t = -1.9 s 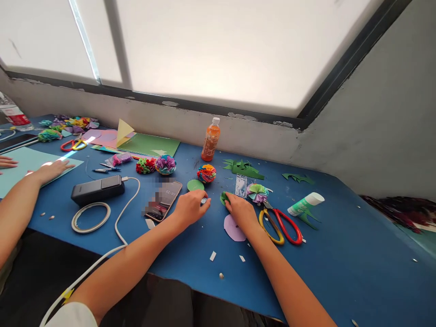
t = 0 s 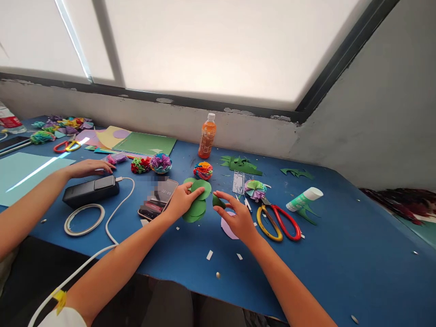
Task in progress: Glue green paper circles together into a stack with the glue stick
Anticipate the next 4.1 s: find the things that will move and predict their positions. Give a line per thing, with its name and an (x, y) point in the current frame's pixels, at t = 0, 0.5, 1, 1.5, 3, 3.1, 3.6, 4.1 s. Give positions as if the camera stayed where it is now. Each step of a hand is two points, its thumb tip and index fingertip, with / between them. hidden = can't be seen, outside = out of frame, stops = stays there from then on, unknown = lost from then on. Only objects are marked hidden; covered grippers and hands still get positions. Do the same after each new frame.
stack of green paper circles: (196, 202) (202, 211) (201, 219) (207, 198) (210, 206) (209, 206) (213, 208) (213, 204)
green paper circle: (219, 202) (223, 193) (213, 198) hidden hidden hidden hidden hidden
left hand: (204, 189)/(198, 193) (209, 198)/(206, 197) (213, 200)/(211, 196) (204, 190)/(205, 194) (206, 209)/(210, 204) stops
right hand: (215, 206)/(214, 193) (228, 200)/(225, 193) (215, 207)/(217, 187) (210, 206)/(209, 206) (212, 212)/(207, 206) (212, 212)/(207, 207) (215, 211)/(208, 208) (214, 207)/(210, 208)

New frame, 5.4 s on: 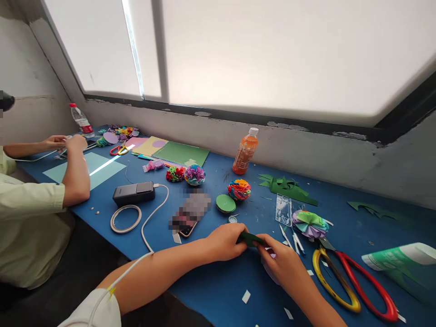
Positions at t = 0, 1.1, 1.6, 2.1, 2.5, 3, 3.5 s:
stack of green paper circles: (251, 239) (260, 231) (259, 226) (258, 228) (251, 232) (248, 225) (240, 212)
left hand: (244, 244)/(248, 239) (251, 224)/(247, 223) (252, 223)/(248, 221) (251, 226)/(247, 227) (254, 234)/(253, 233) (251, 224)/(250, 226) (240, 213)/(240, 217)
right hand: (258, 243)/(249, 240) (262, 238)/(258, 234) (268, 241)/(264, 230) (266, 241)/(262, 231) (259, 245)/(252, 236) (339, 275)/(350, 284) (332, 268)/(342, 275)

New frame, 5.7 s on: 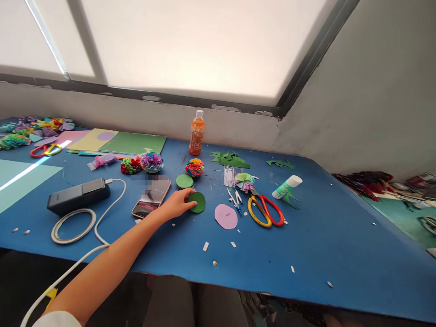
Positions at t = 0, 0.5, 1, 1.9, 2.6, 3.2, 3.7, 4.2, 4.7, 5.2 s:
stack of green paper circles: (196, 203) (198, 208) (202, 212) (206, 215) stops
left hand: (196, 202)/(196, 195) (198, 204)/(199, 201) (199, 204)/(198, 201) (209, 207)/(207, 199) (209, 203)/(207, 207) (202, 212)/(204, 217) (207, 209)/(207, 212) (207, 201)/(208, 204) (207, 208)/(207, 205) (210, 207)/(211, 198)

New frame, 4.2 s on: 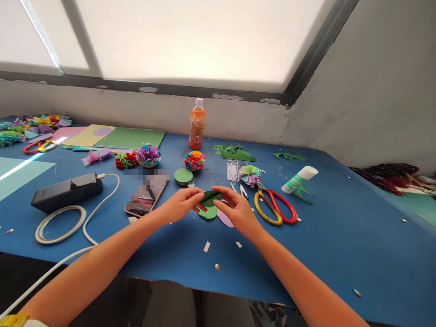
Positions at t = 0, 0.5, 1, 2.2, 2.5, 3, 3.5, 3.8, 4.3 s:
left hand: (208, 195)/(210, 200) (209, 204)/(209, 201) (212, 202)/(213, 192) (209, 203)/(214, 196) (210, 206)/(211, 205) (205, 197)/(206, 199) (206, 211)/(213, 200) (206, 205)/(211, 201) (203, 200)/(206, 199)
right hand: (214, 201)/(210, 189) (214, 200)/(210, 190) (210, 207)/(200, 192) (212, 199)/(209, 196) (213, 202)/(211, 204) (217, 198)/(213, 204) (217, 199)/(211, 189) (209, 209)/(209, 193) (214, 201)/(208, 199)

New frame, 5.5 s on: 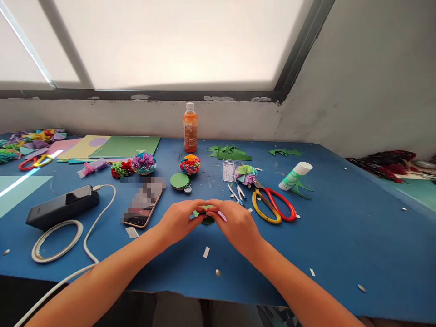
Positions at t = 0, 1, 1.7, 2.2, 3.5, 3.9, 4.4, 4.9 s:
green paper circle: (205, 211) (205, 208) (204, 211) (206, 212) (208, 202) (208, 201) (208, 203) (203, 219)
left hand: (202, 214)/(209, 206) (208, 210)/(208, 205) (206, 208)/(206, 207) (204, 214)/(207, 214) (200, 204)/(197, 196) (204, 207)/(204, 205) (205, 211)/(205, 211) (206, 211)/(205, 214)
right hand: (211, 210)/(204, 203) (208, 210)/(204, 206) (208, 209)/(202, 207) (210, 210)/(206, 211) (206, 207)/(204, 201) (206, 205)/(205, 200) (205, 208)/(203, 204) (202, 213)/(200, 213)

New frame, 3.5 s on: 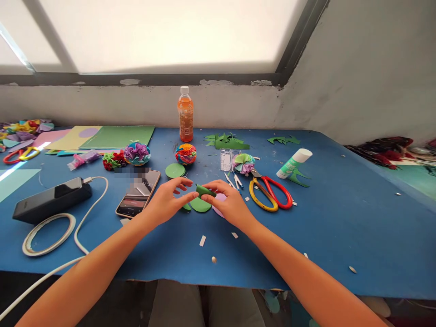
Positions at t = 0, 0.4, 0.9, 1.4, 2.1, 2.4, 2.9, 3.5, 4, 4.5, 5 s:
green paper circle: (205, 191) (205, 189) (204, 192) (200, 208) (198, 196) (200, 192) (199, 190) (194, 198) (204, 195) (204, 195) (200, 197)
left hand: (197, 193)/(193, 185) (200, 196)/(201, 194) (202, 199)/(201, 200) (202, 200)/(202, 202) (198, 191)/(203, 188) (200, 195)/(203, 185) (201, 195)/(202, 184) (198, 192)/(199, 187) (205, 205)/(207, 192) (202, 200)/(207, 193) (198, 198)/(208, 193)
right hand: (202, 196)/(201, 190) (203, 193)/(201, 189) (202, 197)/(199, 193) (198, 202)/(197, 202) (202, 199)/(202, 195) (198, 201)/(200, 194) (199, 199)/(201, 195) (208, 200)/(202, 191) (202, 199)/(206, 193) (200, 197)/(203, 193) (205, 198)/(198, 197)

